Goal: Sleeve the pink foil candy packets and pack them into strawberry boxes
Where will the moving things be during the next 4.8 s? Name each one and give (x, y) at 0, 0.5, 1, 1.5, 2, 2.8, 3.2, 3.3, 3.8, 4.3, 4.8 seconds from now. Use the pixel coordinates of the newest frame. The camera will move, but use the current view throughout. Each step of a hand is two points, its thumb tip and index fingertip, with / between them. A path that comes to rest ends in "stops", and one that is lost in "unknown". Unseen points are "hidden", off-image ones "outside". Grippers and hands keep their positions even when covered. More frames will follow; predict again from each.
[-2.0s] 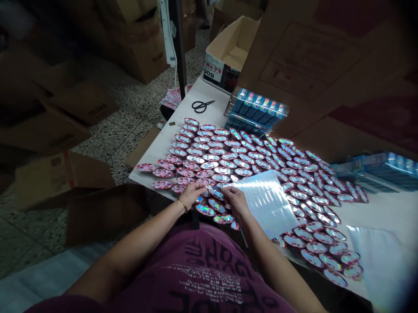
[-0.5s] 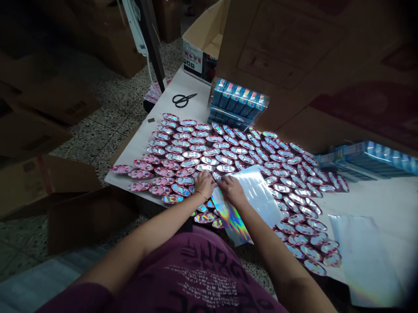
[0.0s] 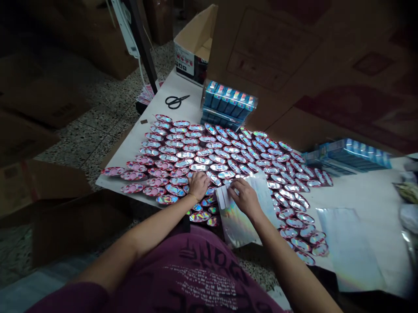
holographic sticker sheet: (247, 211) (231, 204) (237, 201) (237, 201) (237, 201) (242, 204) (242, 207) (242, 207) (236, 206) (240, 205) (240, 205)
holographic sticker strip: (225, 186) (210, 178) (178, 178) (180, 173) (180, 173) hidden hidden hidden hidden hidden hidden
holographic sticker strip: hidden hidden hidden hidden hidden hidden hidden hidden (223, 181) (177, 177) (162, 171)
left hand: (210, 179)/(210, 183) (198, 178)/(201, 175) (171, 179)/(173, 179) (172, 173)/(172, 176) (172, 175)/(170, 174) (214, 182)/(211, 180) (216, 185)/(212, 182) (216, 185)/(212, 182) (212, 184)/(213, 179) (174, 176)/(175, 178) (159, 170)/(158, 174)
right hand: (229, 187)/(228, 190) (220, 180)/(221, 184) (186, 176)/(188, 179) (186, 170)/(187, 173) (189, 169)/(190, 168) (226, 176)/(223, 172) (224, 184)/(219, 179) (225, 186)/(220, 182) (235, 178)/(234, 179) (185, 176)/(188, 176) (170, 170)/(173, 172)

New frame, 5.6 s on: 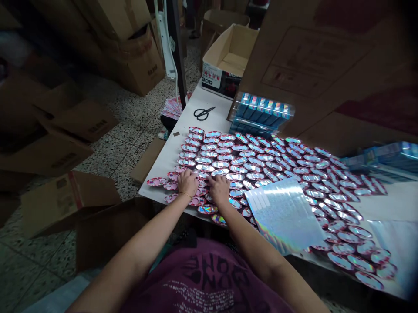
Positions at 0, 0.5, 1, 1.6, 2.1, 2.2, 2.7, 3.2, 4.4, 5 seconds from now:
holographic sticker strip: hidden hidden hidden (256, 194) (198, 184) (198, 183) (198, 183) hidden hidden hidden
left hand: (195, 178)/(198, 174) (252, 197)/(247, 188) (259, 197)/(255, 189) (249, 199)/(249, 196) (193, 184)/(193, 187) (191, 180)/(191, 183) (189, 181)/(190, 177) (229, 189)/(227, 183) (260, 195)/(257, 188) (261, 194)/(262, 190)
right hand: (212, 182)/(208, 176) (270, 186)/(263, 180) (272, 194)/(266, 190) (268, 191)/(266, 195) (208, 184)/(207, 187) (207, 183)/(206, 186) (207, 185)/(207, 181) (263, 189)/(256, 185) (278, 191)/(271, 186) (298, 197)/(297, 200)

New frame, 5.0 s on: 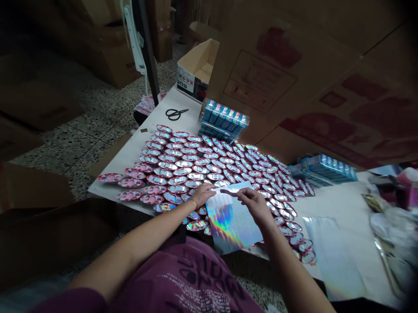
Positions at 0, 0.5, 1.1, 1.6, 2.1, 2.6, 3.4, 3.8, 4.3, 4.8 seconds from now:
holographic sticker strip: (228, 192) (173, 200) (154, 191) (156, 191) hidden hidden hidden hidden hidden hidden
holographic sticker strip: hidden hidden hidden hidden hidden hidden (163, 209) (149, 207) (152, 200) (149, 200)
left hand: (214, 193)/(216, 190) (167, 198)/(168, 200) (146, 191)/(146, 193) (147, 200)/(152, 193) (216, 199)/(215, 189) (216, 199)/(215, 189) (155, 208)/(157, 211) (141, 206)/(144, 204) (145, 198)/(145, 199) (137, 208)/(145, 201)
right hand: (238, 194)/(238, 197) (179, 201)/(182, 204) (163, 188)/(164, 191) (171, 195)/(167, 189) (233, 189)/(229, 183) (244, 197)/(242, 198) (171, 205)/(174, 208) (154, 207)/(156, 210) (161, 199)/(161, 202) (164, 207)/(158, 199)

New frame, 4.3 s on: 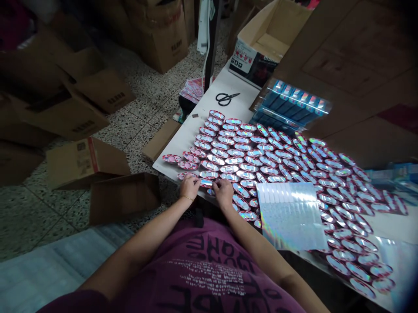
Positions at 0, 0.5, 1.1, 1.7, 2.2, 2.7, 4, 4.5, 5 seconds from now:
holographic sticker sheet: (291, 215) (291, 215) (288, 215) (304, 216) (293, 215) (293, 215) (293, 215) (288, 215) (287, 214)
holographic sticker strip: hidden hidden hidden (320, 197) (264, 183) (205, 160) (196, 152) hidden hidden
left hand: (200, 180)/(199, 181) (195, 188)/(199, 182) (274, 193)/(272, 182) (275, 191)/(272, 182) (253, 182)/(258, 186) (199, 158)/(197, 164) (190, 149)/(187, 149) (271, 188)/(271, 176) (274, 191)/(275, 183)
right hand: (215, 183)/(214, 186) (217, 191)/(211, 183) (299, 187)/(293, 179) (330, 201)/(325, 202) (280, 182)/(279, 185) (211, 157)/(213, 162) (205, 160)/(201, 154) (306, 186)/(301, 179) (303, 189)/(295, 184)

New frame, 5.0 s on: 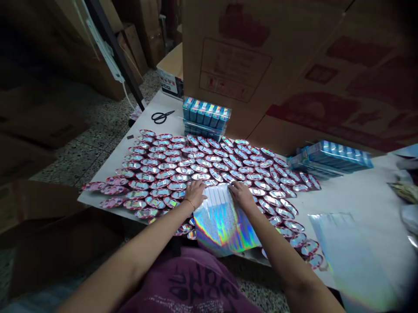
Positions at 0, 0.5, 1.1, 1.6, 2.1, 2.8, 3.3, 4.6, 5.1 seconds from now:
holographic sticker sheet: (223, 218) (225, 220) (228, 219) (228, 219) (228, 219) (228, 219) (224, 219) (220, 224) (210, 224)
holographic sticker strip: hidden hidden (190, 198) (120, 207) (115, 183) (113, 182) hidden hidden hidden
holographic sticker strip: hidden hidden hidden hidden hidden hidden hidden (212, 198) (118, 204)
left hand: (206, 198)/(206, 190) (207, 197)/(207, 189) (185, 202)/(187, 197) (113, 207)/(117, 210) (107, 181)/(109, 183) (102, 188)/(110, 182) (165, 195)/(168, 186) (203, 212)/(208, 197) (110, 204)/(114, 206)
right hand: (230, 190)/(226, 186) (233, 192)/(229, 191) (197, 199)/(198, 199) (126, 205)/(133, 206) (120, 183)/(123, 184) (121, 189)/(120, 182) (194, 196)/(191, 192) (222, 198)/(223, 201) (124, 204)/(128, 207)

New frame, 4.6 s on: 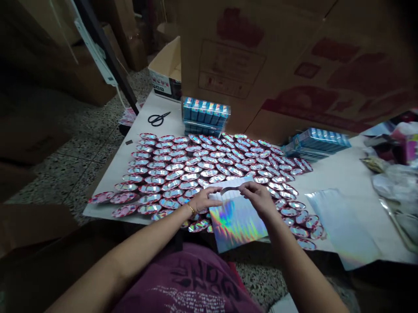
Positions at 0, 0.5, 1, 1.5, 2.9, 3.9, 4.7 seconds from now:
holographic sticker sheet: (236, 213) (228, 214) (228, 214) (228, 214) (237, 211) stops
holographic sticker strip: (230, 189) (134, 211) (123, 200) (121, 201) hidden hidden hidden
holographic sticker strip: hidden hidden hidden hidden hidden (149, 212) (116, 214)
left hand: (222, 204)/(223, 190) (125, 212)/(129, 213) (115, 200)/(117, 202) (110, 206)/(116, 198) (227, 203)/(230, 188) (146, 211)/(149, 214) (112, 217)/(112, 216)
right hand: (240, 187)/(240, 191) (142, 209)/(144, 212) (132, 196)/(134, 198) (132, 202)/(129, 198) (249, 185)/(245, 180) (165, 208)/(169, 211) (133, 207)/(136, 206)

